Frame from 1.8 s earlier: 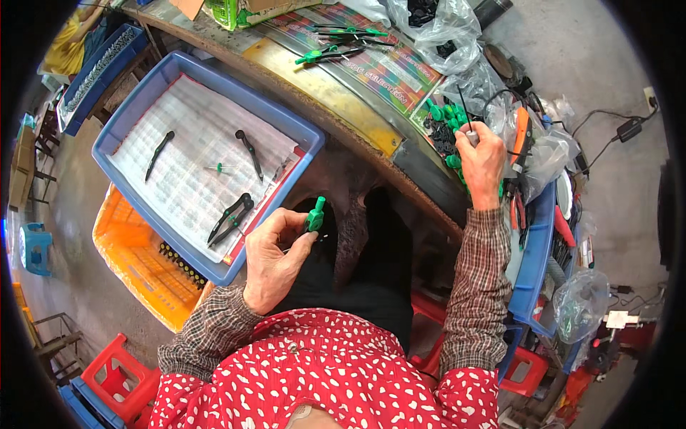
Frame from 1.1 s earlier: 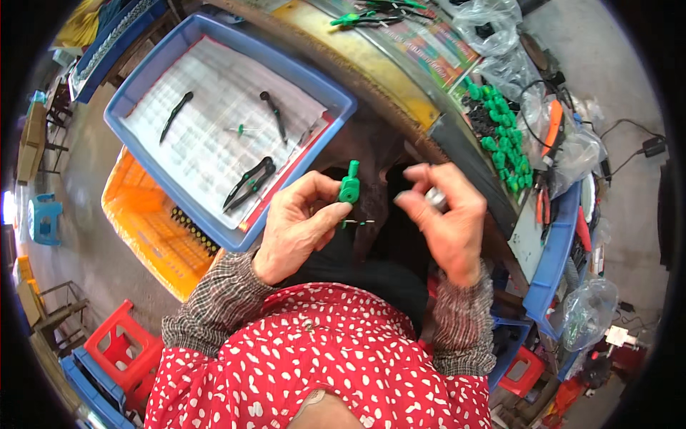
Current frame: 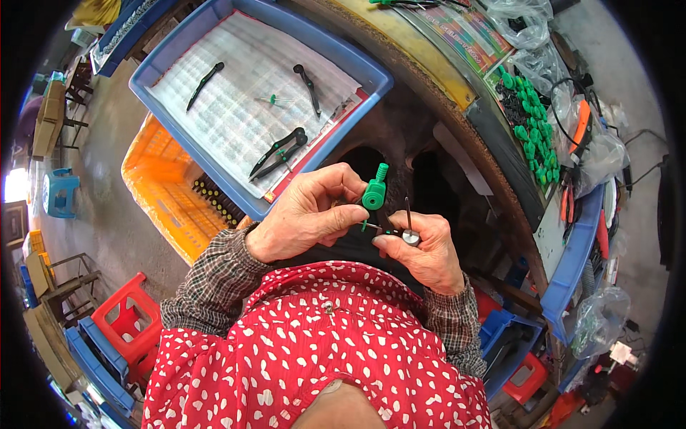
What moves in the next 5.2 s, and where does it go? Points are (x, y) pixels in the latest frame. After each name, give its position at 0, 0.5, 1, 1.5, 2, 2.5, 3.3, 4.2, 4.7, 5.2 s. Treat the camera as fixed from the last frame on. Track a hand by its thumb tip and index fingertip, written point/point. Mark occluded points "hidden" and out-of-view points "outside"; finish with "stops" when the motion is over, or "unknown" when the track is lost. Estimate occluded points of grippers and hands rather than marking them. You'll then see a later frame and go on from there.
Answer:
small screwdriver with silver handle: (411, 231) (413, 218) (408, 218) (434, 191) (503, 166) (567, 109) (441, 189) (500, 160) (524, 78) (515, 103)
green compass head cap: (375, 191) (378, 176) (380, 169) (392, 208) (464, 163) hidden hidden hidden hidden hidden
black compass leg: (352, 206) (356, 193) (358, 186) (361, 213) (368, 180) (359, 183) (375, 206) (368, 195) (361, 184) (359, 176)
black compass leg: (385, 221) (387, 208) (388, 204) (385, 240) (387, 201) (378, 202) (395, 225) (389, 218) (378, 208) (377, 198)
threaded rod with green wheel: (364, 225) (367, 210) (368, 205) (371, 232) (370, 203) (361, 203) (380, 223) (369, 219) (366, 209) (364, 201)
left hand: (362, 212)/(365, 200) (372, 196)/(369, 188) (372, 189)/(370, 181) (382, 217)/(385, 215) (380, 189)/(383, 179) (367, 189)/(368, 182) (389, 214)/(389, 202) (378, 204)/(379, 199) (372, 194)/(374, 188) (366, 184)/(370, 179)
right hand: (376, 241)/(386, 244) (376, 226)/(380, 223) (377, 222)/(382, 210) (392, 194)/(392, 193) (474, 150)/(468, 148) (549, 103)/(547, 103) (403, 195)/(402, 188) (471, 150)/(471, 151) (506, 79)/(510, 81) (481, 102)/(485, 94)

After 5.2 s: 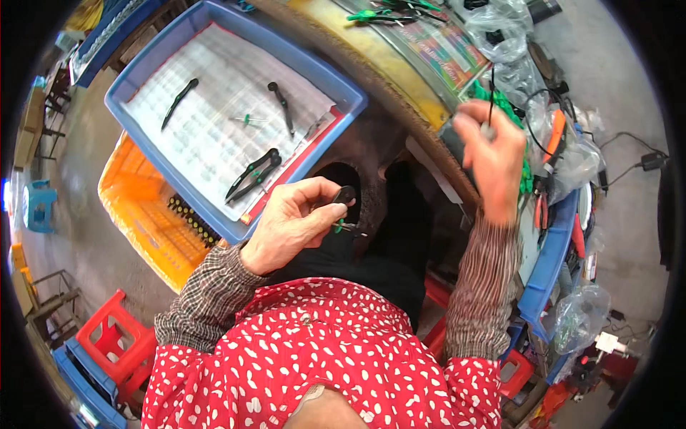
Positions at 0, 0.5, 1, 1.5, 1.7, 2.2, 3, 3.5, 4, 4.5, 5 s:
small screwdriver with silver handle: (489, 123) (389, 233) (393, 235) (370, 241) (381, 243) (390, 234) (381, 245) (382, 256) (380, 265) (382, 265) (387, 250)
black compass leg: (334, 201) (343, 206) (345, 208) (342, 208) (332, 202) (338, 207) (331, 213) (327, 223) (317, 235) (307, 238) (327, 220)
black compass leg: (353, 222) (363, 221) (369, 220) (360, 215) (350, 212) (367, 216) (356, 229) (355, 239) (353, 252) (351, 256) (376, 235)
threaded rod with green wheel: (340, 225) (348, 228) (352, 226) (350, 208) (343, 206) (346, 224) (337, 231) (335, 242) (329, 252) (324, 253) (345, 239)
left hand: (342, 209)/(345, 203) (344, 215)/(354, 204) (346, 215)/(353, 195) (355, 224)/(354, 189) (337, 214)/(350, 189) (337, 214)/(343, 204) (334, 220)/(336, 213) (332, 235)/(331, 228) (324, 246)/(319, 236) (316, 249)/(312, 238) (334, 239)/(332, 230)
right hand: (454, 123)/(459, 115) (356, 236)/(354, 231) (361, 234)/(358, 233) (347, 241)/(354, 218) (350, 240)/(361, 215) (357, 242)/(361, 231) (352, 246)/(349, 251) (352, 258)/(353, 267) (349, 271)/(356, 278) (350, 276)/(358, 279) (351, 257)/(352, 235)

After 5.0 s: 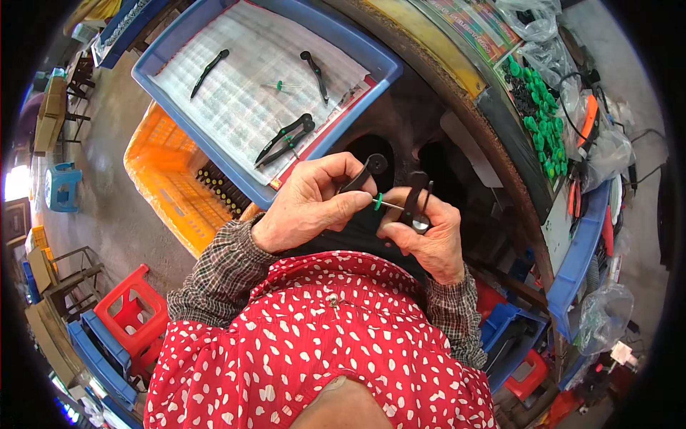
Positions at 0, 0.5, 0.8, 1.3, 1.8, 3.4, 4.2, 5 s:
small screwdriver with silver handle: (422, 218) (427, 210) (432, 204) (431, 204) (432, 205) (419, 179) (399, 133) (326, 61)
black compass leg: (360, 179) (362, 187) (363, 183) (368, 180) (366, 184) (333, 163) (280, 108) (291, 67)
black compass leg: (412, 201) (412, 202) (413, 193) (414, 191) (418, 188) (400, 165) (375, 118) (331, 84)
threaded rod with green wheel: (378, 202) (382, 208) (385, 200) (387, 197) (388, 196) (364, 172) (293, 111) (291, 77)
left hand: (367, 199)/(365, 191) (374, 204)/(376, 190) (361, 178)/(378, 178) (368, 197)/(368, 189) (372, 197)/(369, 189) (356, 170)/(337, 179) (293, 109)/(280, 115) (296, 70)/(285, 80)
right hand: (384, 223)/(385, 199) (380, 217)/(385, 196) (385, 207)/(388, 187) (385, 207)/(388, 185) (384, 203)/(388, 186) (368, 177)/(368, 165) (358, 127)/(365, 127) (319, 67)/(341, 64)

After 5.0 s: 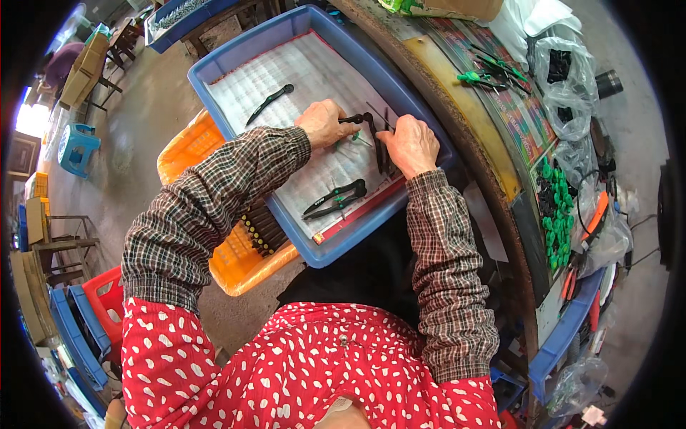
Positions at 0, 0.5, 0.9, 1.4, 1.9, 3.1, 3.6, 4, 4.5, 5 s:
small screwdriver with silver handle: (387, 128) (431, 133) (501, 165) (505, 218) (489, 232) (467, 278) (456, 300) (455, 298) (449, 293) (445, 288)
black compass leg: (349, 120) (310, 105) hidden hidden hidden (314, 131) stops
black compass with green head: (501, 64) (501, 64) (501, 64) hidden hidden (449, 245) (428, 267) (425, 266) (423, 261) (426, 254)
left hand: (357, 128)/(342, 132) (316, 111)/(305, 109) (363, 80)/(360, 72) (497, 68)/(497, 61) (501, 76)/(496, 64) (454, 252)/(457, 246) (420, 271)/(424, 267) (418, 270)/(422, 266) (417, 263)/(421, 254) (423, 255)/(425, 245)
right hand: (380, 132)/(400, 134) (413, 137)/(426, 135) (478, 162)/(484, 160) (484, 213)/(490, 202) (474, 234)/(480, 220) (439, 277)/(441, 266) (426, 302)/(426, 297) (424, 301)/(426, 301) (420, 295)/(421, 289) (416, 287)/(416, 285)

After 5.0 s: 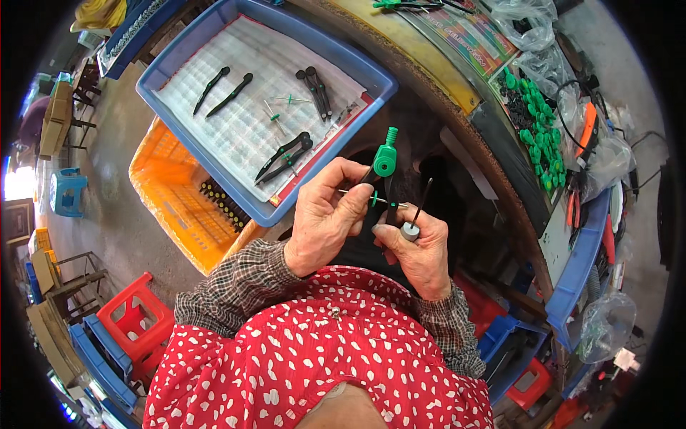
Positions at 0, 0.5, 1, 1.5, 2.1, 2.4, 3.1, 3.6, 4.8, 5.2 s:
small screwdriver with silver handle: (412, 225) (411, 227) (416, 228) (408, 222) (416, 217) (408, 221) (417, 223) (409, 218) (430, 230) (416, 228)
left hand: (369, 188)/(371, 178) (367, 190)/(372, 182) (351, 190)/(361, 187) (359, 178)/(366, 177) (372, 184)/(373, 173) (365, 201)/(362, 195) (349, 198)/(348, 196) (362, 190)/(360, 185) (340, 213)/(337, 214) (345, 203)/(345, 206)
right hand: (375, 228)/(376, 226) (376, 232)/(375, 224) (381, 235)/(383, 232) (372, 225)/(374, 225) (381, 216)/(383, 221) (376, 222)/(374, 219) (382, 230)/(386, 233) (374, 218)/(378, 223) (390, 238)/(395, 237) (381, 231)/(389, 236)

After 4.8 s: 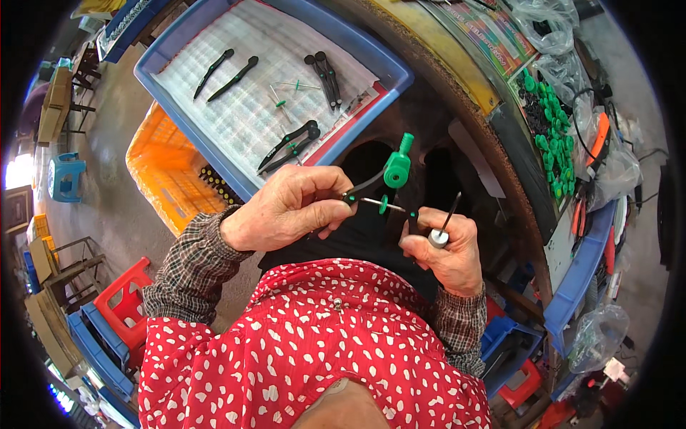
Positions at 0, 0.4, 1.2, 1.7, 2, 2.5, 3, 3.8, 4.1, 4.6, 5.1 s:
small screwdriver with silver handle: (441, 233) (427, 229) (424, 224) (443, 245) (440, 237) (425, 233) (424, 223) (437, 234) (428, 231) (421, 225) (419, 217)
black compass with green head: (387, 196) (388, 191) (404, 187) (398, 205) (392, 198) (396, 195) (406, 187) (385, 196) (389, 195) (397, 187) (395, 181)
left hand: (350, 212)/(347, 212) (356, 201)/(354, 203) (384, 204)/(388, 203) (360, 225)/(357, 227) (353, 215)/(350, 219) (365, 207)/(370, 213) (386, 203)/(390, 207) (343, 212)/(340, 218) (353, 207)/(354, 215) (372, 201)/(379, 206) (374, 195)/(383, 203)
right hand: (400, 239)/(404, 237) (390, 230)/(397, 235) (391, 218)/(389, 213) (400, 248)/(404, 245) (398, 243)/(406, 242) (388, 229)/(392, 234) (391, 217)/(389, 212) (395, 243)/(400, 242) (388, 235)/(394, 239) (386, 220)/(385, 223) (388, 217)/(386, 216)

